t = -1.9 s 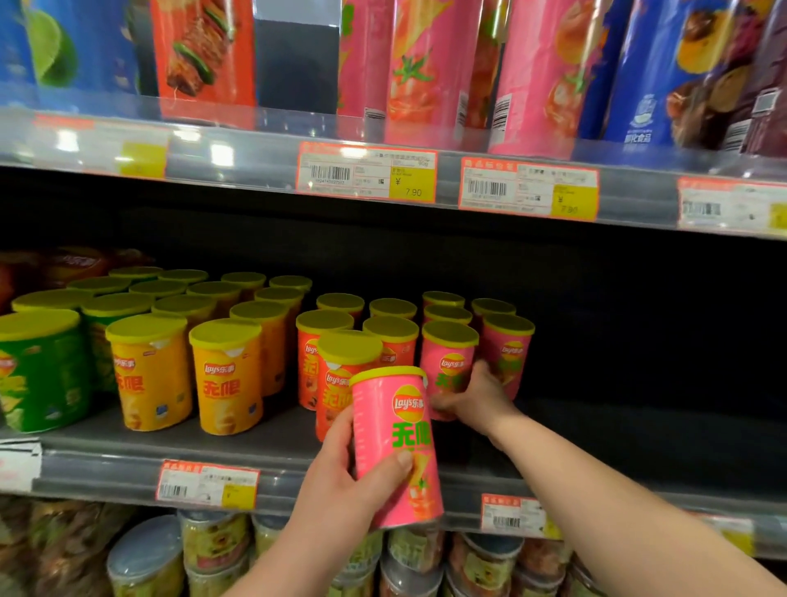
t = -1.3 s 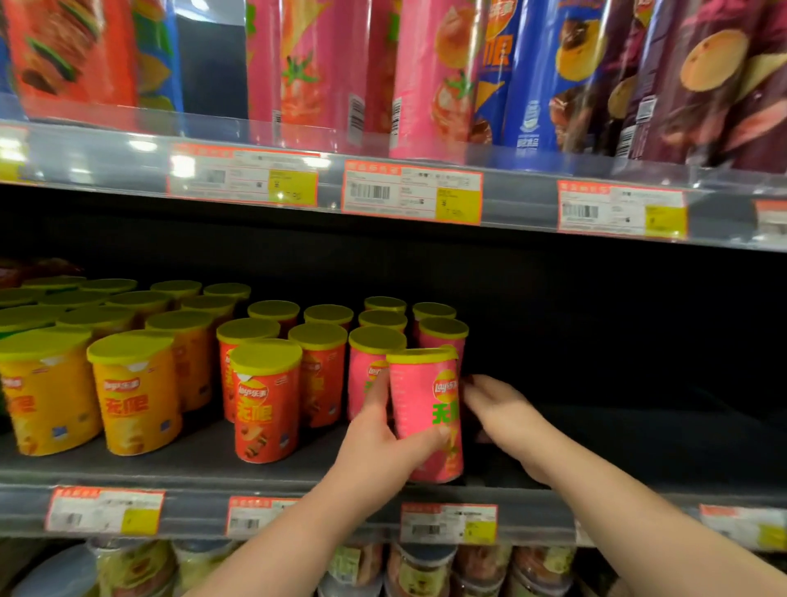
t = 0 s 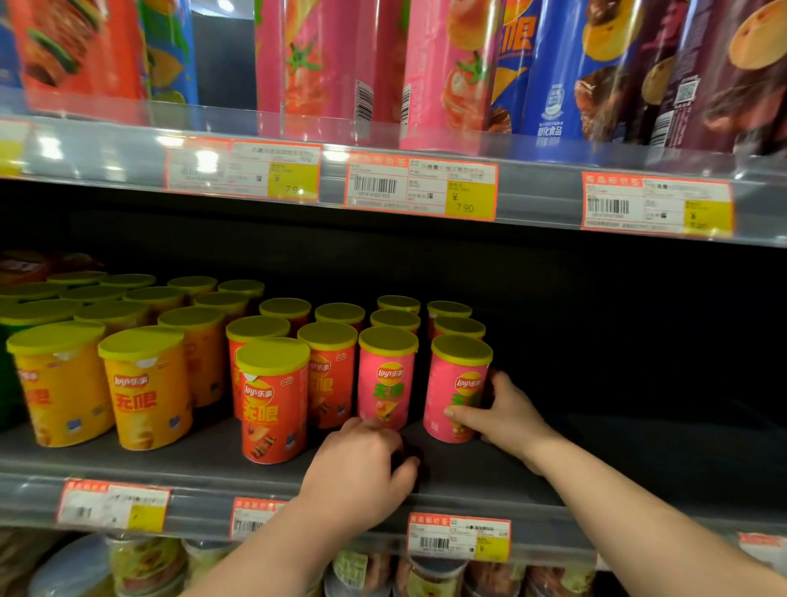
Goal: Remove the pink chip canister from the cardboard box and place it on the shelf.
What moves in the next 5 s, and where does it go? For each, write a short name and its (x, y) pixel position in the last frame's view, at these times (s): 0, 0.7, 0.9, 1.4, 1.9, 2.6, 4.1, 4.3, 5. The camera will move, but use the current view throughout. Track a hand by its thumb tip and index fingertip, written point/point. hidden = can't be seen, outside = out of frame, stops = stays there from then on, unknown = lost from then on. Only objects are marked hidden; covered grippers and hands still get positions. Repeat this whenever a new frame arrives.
left hand: (416, 452)/(395, 447) (413, 450)/(393, 449) (409, 460)/(394, 456) (374, 590)/(378, 528) outside unknown
right hand: (443, 411)/(467, 371) (457, 428)/(483, 404) (458, 448)/(476, 426) (431, 587)/(443, 512) outside unknown

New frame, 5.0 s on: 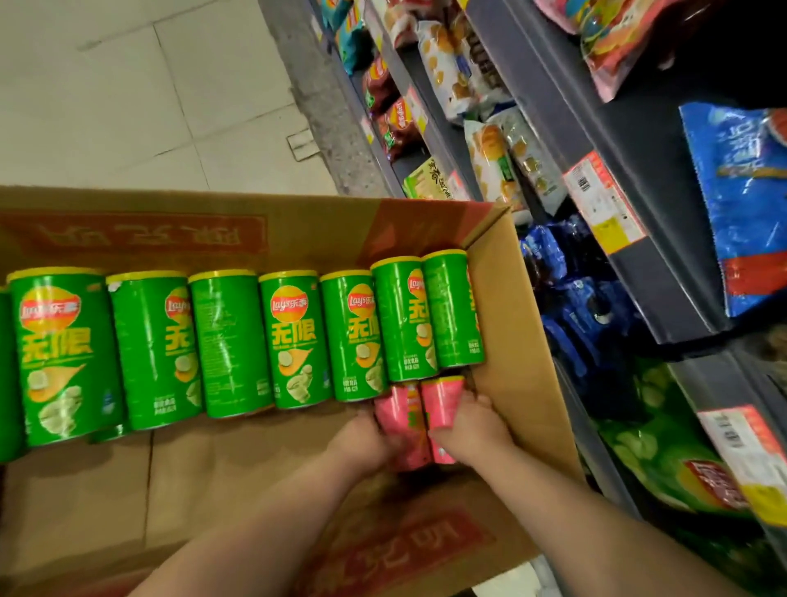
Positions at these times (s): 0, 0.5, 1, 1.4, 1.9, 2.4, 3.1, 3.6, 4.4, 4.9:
pink chip canister: (403, 425) (398, 426) (404, 450) (391, 460) (345, 538) outside hidden hidden hidden hidden
pink chip canister: (444, 415) (438, 418) (459, 431) (464, 451) (460, 573) outside hidden hidden hidden hidden
left hand: (410, 440)/(391, 415) (422, 433)/(380, 414) (438, 433)/(406, 440) (433, 463)/(382, 432) outside/(359, 481) outside unknown
right hand: (429, 428)/(457, 397) (423, 423)/(457, 396) (437, 407)/(469, 398) (439, 431)/(473, 414) (428, 565)/(484, 512) outside unknown

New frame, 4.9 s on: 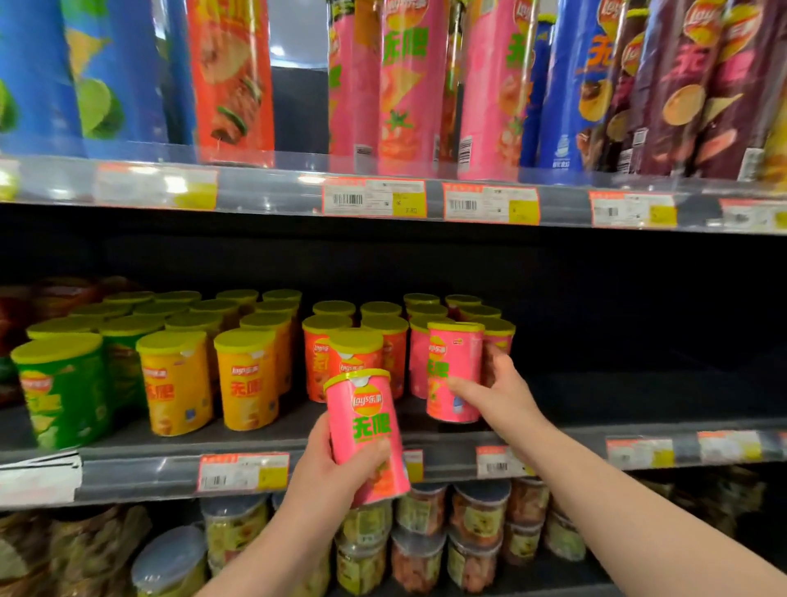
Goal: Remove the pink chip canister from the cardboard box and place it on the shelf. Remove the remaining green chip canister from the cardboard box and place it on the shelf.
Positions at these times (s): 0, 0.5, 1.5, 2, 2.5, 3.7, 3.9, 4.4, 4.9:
pink chip canister: (366, 436) (385, 416) (528, 399) (544, 365) (519, 379) (527, 380) stops
pink chip canister: (454, 370) (441, 379) (459, 373) (472, 369) (457, 379) (477, 381) stops
left hand: (392, 442)/(365, 408) (406, 426)/(377, 392) (543, 412)/(497, 367) (488, 384)/(457, 355) (471, 395)/(435, 367) (464, 442)/(426, 423) (457, 493)/(423, 454) outside/(381, 555) outside
right hand: (442, 382)/(472, 339) (426, 406)/(458, 359) (515, 354)/(500, 359) (519, 372)/(531, 341) (503, 406)/(510, 365) (514, 411)/(517, 380) (531, 424)/(526, 385) outside/(520, 540) outside

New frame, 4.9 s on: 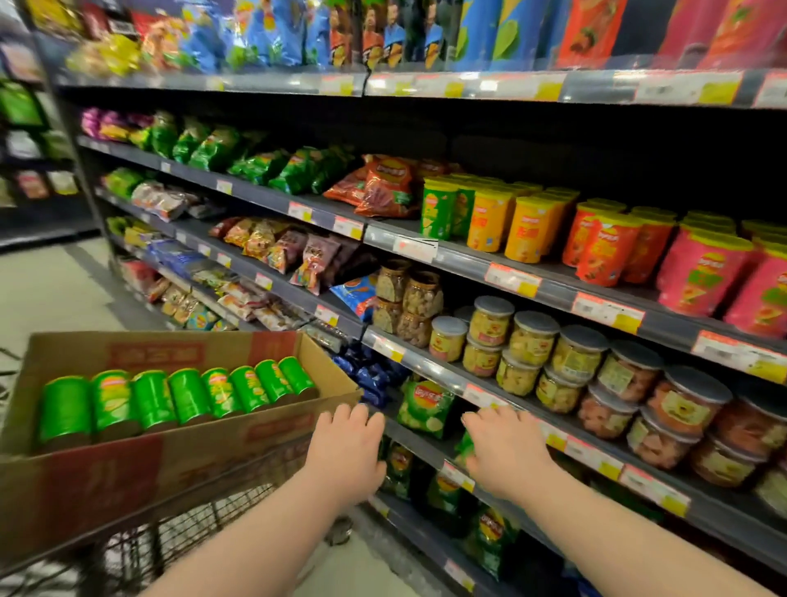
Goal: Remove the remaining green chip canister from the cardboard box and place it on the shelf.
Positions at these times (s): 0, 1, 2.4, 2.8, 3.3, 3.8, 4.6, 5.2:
tall green chip canister: (188, 395) (188, 395) (188, 395) (188, 395) (173, 408) (173, 406) (221, 393) (218, 395)
tall green chip canister: (113, 401) (113, 401) (113, 401) (113, 401) (90, 406) (92, 408) (122, 404) (134, 422)
left hand: (388, 455)/(380, 411) (239, 443)/(224, 420) (109, 398)/(84, 386) (124, 393)/(85, 381) (133, 397)/(101, 379) (142, 399)/(120, 382) (176, 389)/(155, 367) (151, 399)/(122, 383)
right hand: (466, 443)/(462, 415) (290, 420)/(288, 405) (138, 416)/(149, 402) (156, 413)/(191, 399) (161, 414)/(195, 397) (160, 410)/(192, 400) (209, 395)/(237, 385) (207, 396)/(235, 385)

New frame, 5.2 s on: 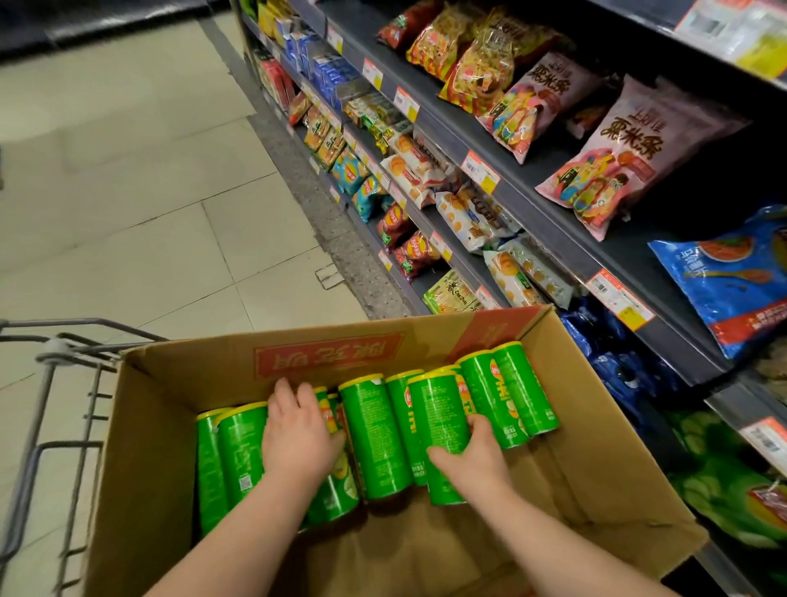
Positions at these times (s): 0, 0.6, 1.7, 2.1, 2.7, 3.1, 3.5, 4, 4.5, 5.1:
tall green chip canister: (441, 437) (438, 441) outside hidden hidden hidden hidden hidden hidden hidden
tall green chip canister: (323, 462) (346, 468) outside hidden hidden hidden hidden hidden hidden hidden
left hand: (345, 423)/(302, 378) (365, 442)/(309, 385) outside/(718, 579) unknown
right hand: (429, 448)/(465, 414) (422, 453)/(461, 417) outside unknown

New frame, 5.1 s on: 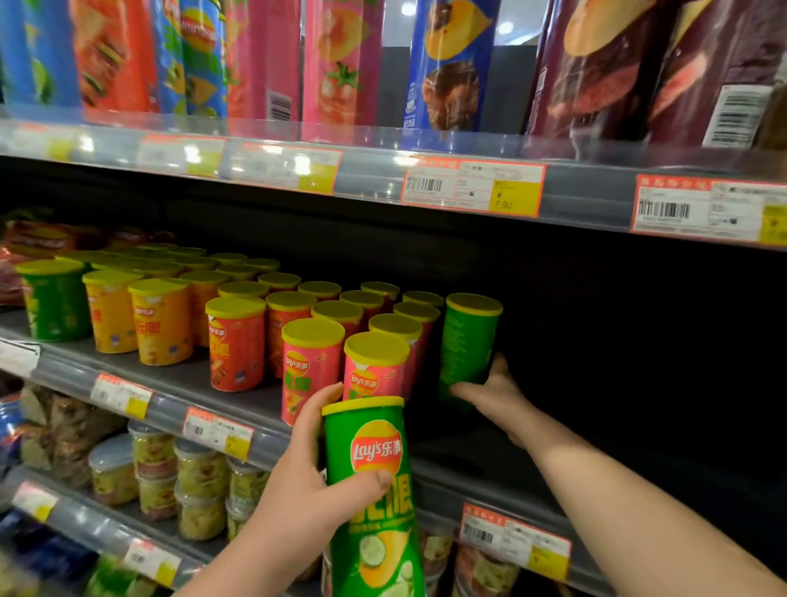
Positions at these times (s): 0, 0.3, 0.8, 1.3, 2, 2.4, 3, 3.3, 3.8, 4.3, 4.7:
tall green chip canister: (467, 352) (466, 348) (456, 338) (462, 334) (462, 334) (462, 334) (463, 346) stops
tall green chip canister: (374, 505) (356, 493) (348, 483) (480, 445) (520, 363) (519, 359) (517, 372) (517, 372) (519, 360) stops
left hand: (390, 496)/(353, 382) (380, 488)/(345, 370) (372, 483)/(342, 368) (506, 425)/(442, 312) (488, 479)/(464, 451) (492, 476)/(466, 457) (488, 488)/(467, 473) (485, 479)/(463, 463) (482, 477)/(460, 464) (482, 473)/(457, 456) (488, 474)/(459, 450)
right hand: (448, 391)/(482, 354) (449, 391)/(478, 353) (436, 375)/(478, 349) (485, 471)/(469, 424) (499, 383)/(530, 358) (501, 388)/(537, 349) (447, 326)/(461, 284) (459, 327)/(468, 294) (506, 351)/(560, 309) (497, 378)/(526, 347) (504, 404)/(529, 376)

